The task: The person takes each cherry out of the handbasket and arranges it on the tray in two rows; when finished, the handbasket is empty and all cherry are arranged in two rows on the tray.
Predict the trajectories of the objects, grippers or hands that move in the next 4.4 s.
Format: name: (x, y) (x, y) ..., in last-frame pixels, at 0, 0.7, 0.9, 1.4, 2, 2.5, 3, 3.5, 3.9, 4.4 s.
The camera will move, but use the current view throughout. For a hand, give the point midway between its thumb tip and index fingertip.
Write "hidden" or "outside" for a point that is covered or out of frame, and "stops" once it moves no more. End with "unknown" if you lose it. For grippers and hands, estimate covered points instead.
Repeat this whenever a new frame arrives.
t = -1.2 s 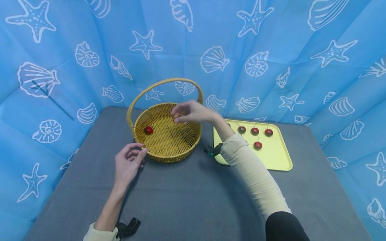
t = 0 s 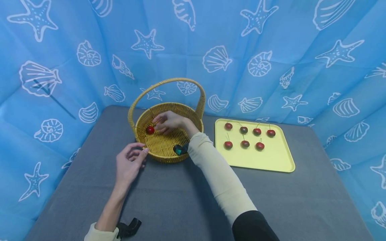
red cherry: (150, 130) (151, 131) (151, 131) (160, 141) (157, 144) (156, 142) (162, 130) (193, 116) (236, 113) (270, 127)
left hand: (150, 147) (150, 147) (150, 147) (150, 147) (150, 147) (150, 147) (150, 147) (150, 148) (150, 148) (136, 146)
right hand: (158, 126) (154, 131) (155, 131) (156, 131) (161, 143) (160, 143) (165, 131) (195, 119) (236, 117) (272, 129)

